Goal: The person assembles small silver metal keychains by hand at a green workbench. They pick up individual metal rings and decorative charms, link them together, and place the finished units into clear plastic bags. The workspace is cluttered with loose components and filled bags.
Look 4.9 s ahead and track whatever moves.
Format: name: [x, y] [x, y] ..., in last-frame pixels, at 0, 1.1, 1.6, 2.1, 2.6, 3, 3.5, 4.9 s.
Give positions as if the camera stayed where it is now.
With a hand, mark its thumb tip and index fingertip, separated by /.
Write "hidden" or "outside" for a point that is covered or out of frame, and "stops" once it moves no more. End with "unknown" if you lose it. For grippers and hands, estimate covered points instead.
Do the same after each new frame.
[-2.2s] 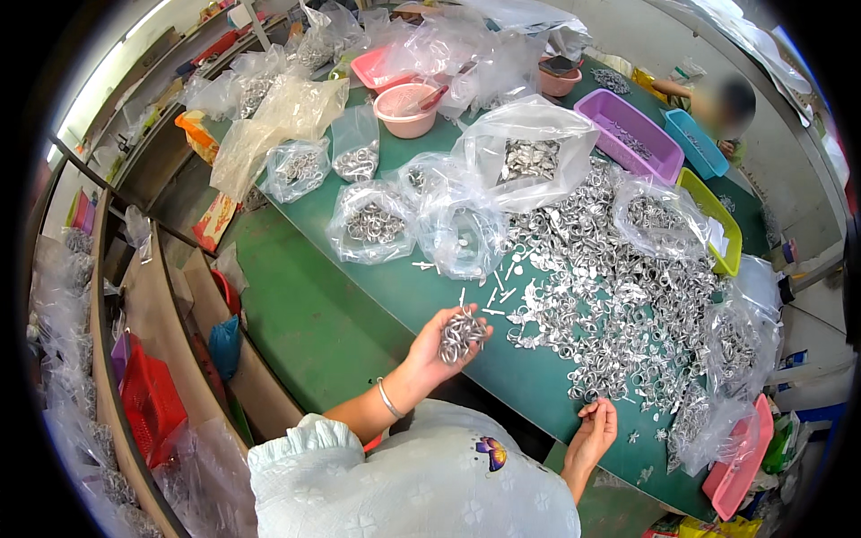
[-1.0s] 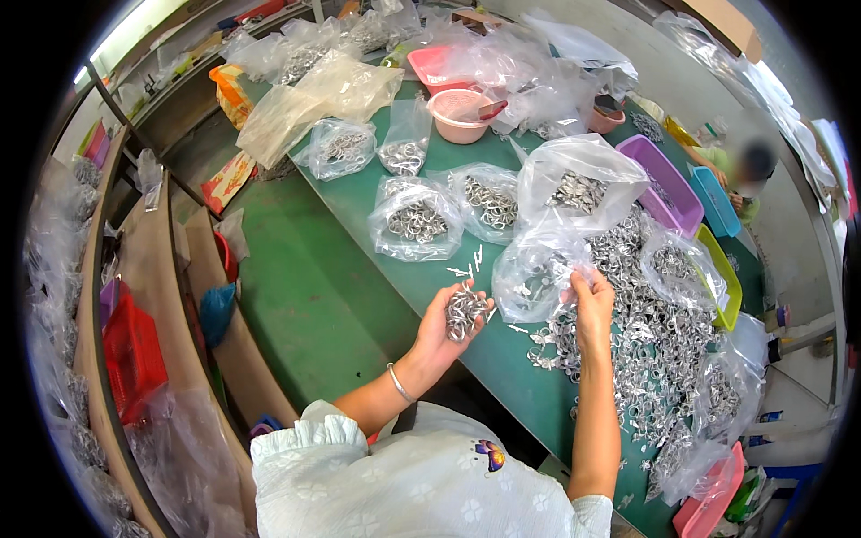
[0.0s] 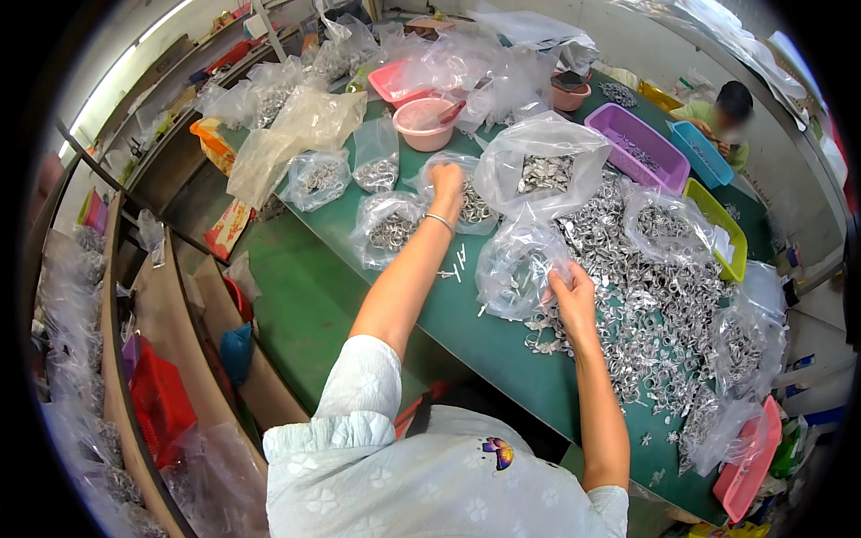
nearly empty clear plastic bag: [522, 269] [489, 218] [509, 263] stops
left hand: [457, 171]/[458, 162] [445, 200]/[450, 167] [488, 265]/[504, 217] [528, 335]/[539, 322] [532, 325]/[545, 312] [535, 316]/[539, 302] [541, 324]/[538, 318] [568, 366]/[577, 356]
right hand: [553, 274]/[551, 268] [544, 236]/[541, 218] [555, 357]/[561, 331] [615, 354]/[621, 338] [589, 344]/[589, 339] [588, 300]/[595, 293] [604, 313]/[602, 306] [608, 326]/[612, 318]

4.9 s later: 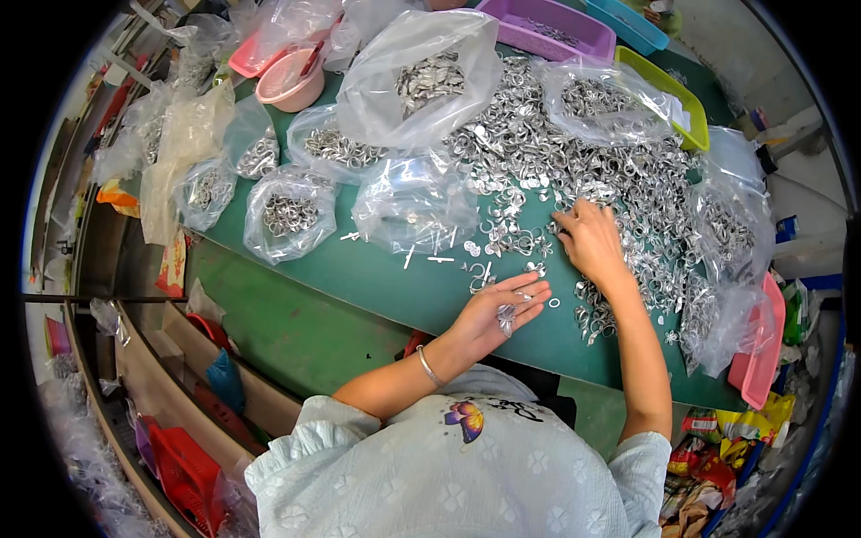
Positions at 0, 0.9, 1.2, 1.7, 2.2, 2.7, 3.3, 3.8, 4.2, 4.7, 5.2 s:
bunch of silver leaf charms: [507, 317] [504, 314] [510, 299] [517, 326] [509, 311] [422, 70] hidden hidden hidden hidden hidden
left hand: [526, 295]/[535, 276] [515, 287]/[526, 274] [506, 269]/[524, 263] [527, 301]/[540, 287] [511, 273]/[526, 273] [424, 46]/[421, 50] [572, 275]/[590, 244] [533, 212]/[537, 209] [539, 259]/[556, 224] [519, 299]/[542, 291] [521, 302]/[538, 294]
right hand: [563, 231]/[565, 221] [557, 219]/[561, 215] [528, 237]/[522, 223] [541, 209]/[540, 205] [558, 258]/[566, 236] [576, 293]/[593, 256] [594, 300]/[595, 286] [648, 269]/[656, 260] [618, 285]/[621, 277] [586, 287]/[592, 273] [564, 332]/[571, 319]

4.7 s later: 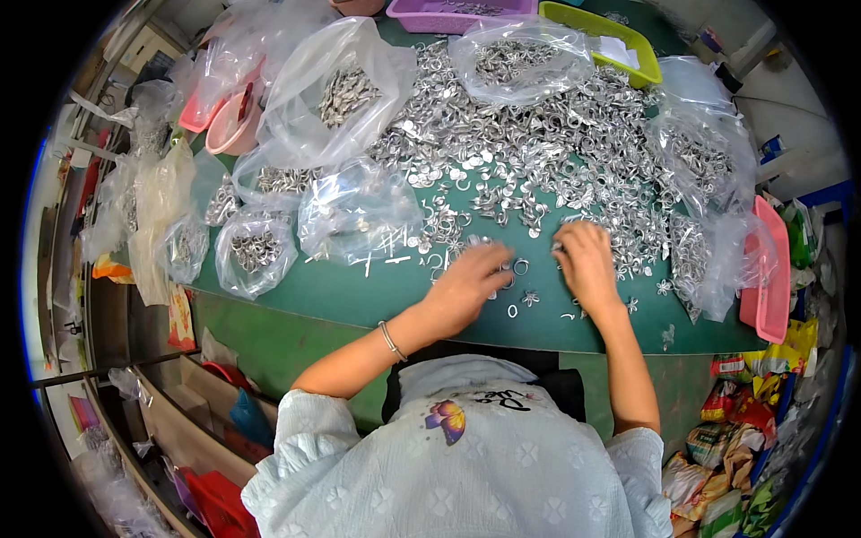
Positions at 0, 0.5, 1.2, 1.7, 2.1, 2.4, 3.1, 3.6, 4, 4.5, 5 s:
small bunch of silver flower rings: hidden hidden [489, 369] [482, 372] [459, 360] [457, 354] [452, 341] [448, 332] [465, 309] [486, 279] [497, 277]
interlocked silver ring charms: hidden hidden hidden hidden hidden hidden hidden hidden [546, 222] [512, 254] [515, 260]
left hand: [487, 282]/[509, 268] [485, 284]/[500, 273] [502, 349]/[522, 355] [499, 356]/[514, 357] [475, 339]/[494, 336] [447, 319]/[457, 298] [441, 304]/[451, 280] [457, 309]/[473, 299] unknown
right hand: [557, 254]/[559, 238] [542, 305]/[545, 290] [543, 294]/[546, 287] [502, 300]/[505, 275] [494, 272]/[489, 241] [537, 264]/[523, 238] [493, 258]/[493, 249] [487, 247]/[486, 232] [547, 217]/[541, 212] [525, 254]/[519, 237] [524, 255]/[518, 239]

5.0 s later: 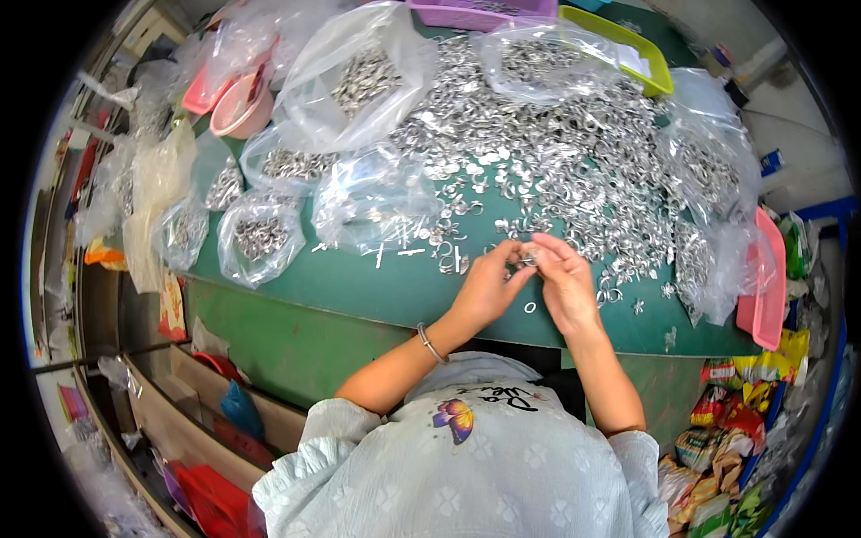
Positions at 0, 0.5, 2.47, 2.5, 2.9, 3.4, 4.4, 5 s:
small bunch of silver flower rings: [509, 273] hidden hidden hidden hidden [515, 287] [552, 293] [547, 291]
tangled clump of silver charms: hidden hidden [612, 230] [619, 233] [632, 264] hidden hidden hidden
left hand: [525, 267]/[522, 252] [535, 273]/[534, 256] [487, 229]/[499, 224] [486, 228]/[497, 222] [512, 255]/[521, 237] [535, 287]/[547, 277] [579, 298]/[583, 291] [579, 287]/[582, 284]
right hand: [538, 253]/[532, 237] [552, 263]/[552, 242] [616, 225]/[615, 217] [626, 222]/[622, 214] [633, 270]/[635, 258] [633, 288]/[636, 275] [605, 300]/[602, 300] [600, 294]/[606, 275]

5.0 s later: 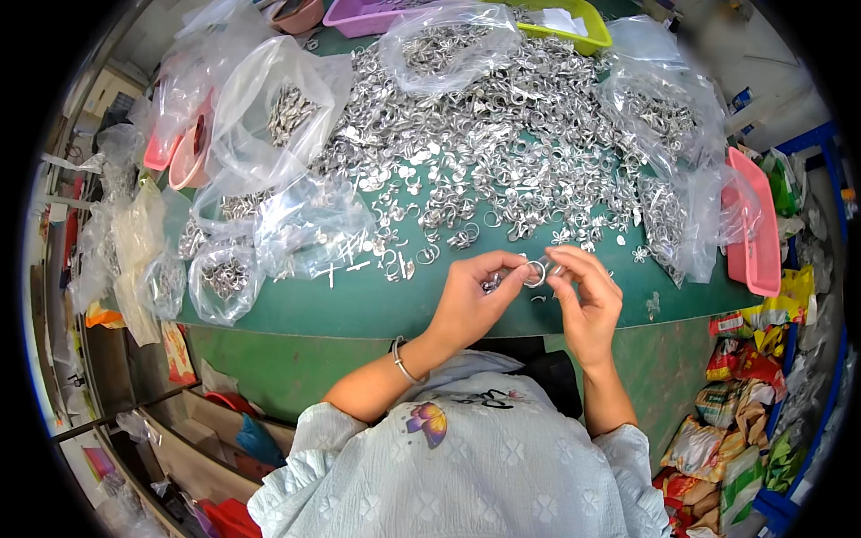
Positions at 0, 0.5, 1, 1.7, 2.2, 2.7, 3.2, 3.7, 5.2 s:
small bunch of silver flower rings: [491, 282] hidden hidden hidden [449, 297] [435, 308] [421, 56] hidden hidden
linked silver rings: [538, 272] [549, 257] hidden hidden hidden hidden hidden hidden hidden
left hand: [524, 272]/[530, 269] [494, 246]/[493, 232] [374, 251]/[366, 245] [219, 226]/[232, 217] [447, 283]/[470, 267] [433, 287]/[454, 285] [415, 40]/[424, 36] [455, 251]/[451, 222] [428, 268]/[439, 244]
right hand: [552, 276]/[554, 254] [562, 253]/[541, 244] [506, 266]/[501, 257] [520, 287]/[523, 253] [509, 234]/[501, 212] [526, 229]/[527, 207] [508, 240]/[500, 233] [509, 225]/[506, 233] [462, 276]/[464, 251]

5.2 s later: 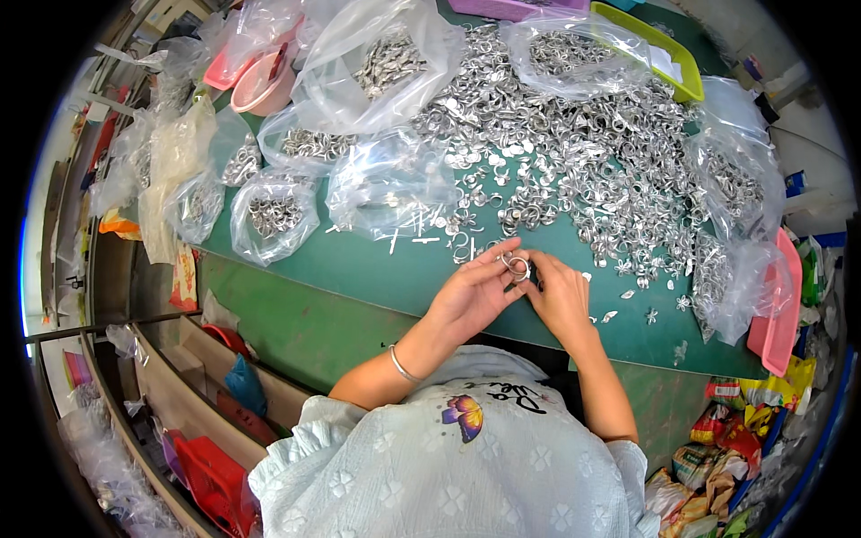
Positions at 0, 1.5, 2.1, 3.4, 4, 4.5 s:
small bunch of silver ring charms: [517, 268] [505, 269] [510, 305] [480, 302] [473, 307] [463, 304]
cluster of silver rings: [535, 276] [554, 278] [535, 293] [541, 272] hidden hidden
left hand: [502, 262]/[515, 241] [498, 270]/[519, 247] [511, 285]/[531, 273] [474, 295]/[506, 268] [468, 272]/[492, 273] [465, 285]/[481, 272]
right hand: [523, 277]/[531, 254] [565, 272]/[553, 267] [546, 288]/[537, 279] [547, 251]/[526, 261] [489, 308]/[478, 296] [485, 292]/[487, 275]

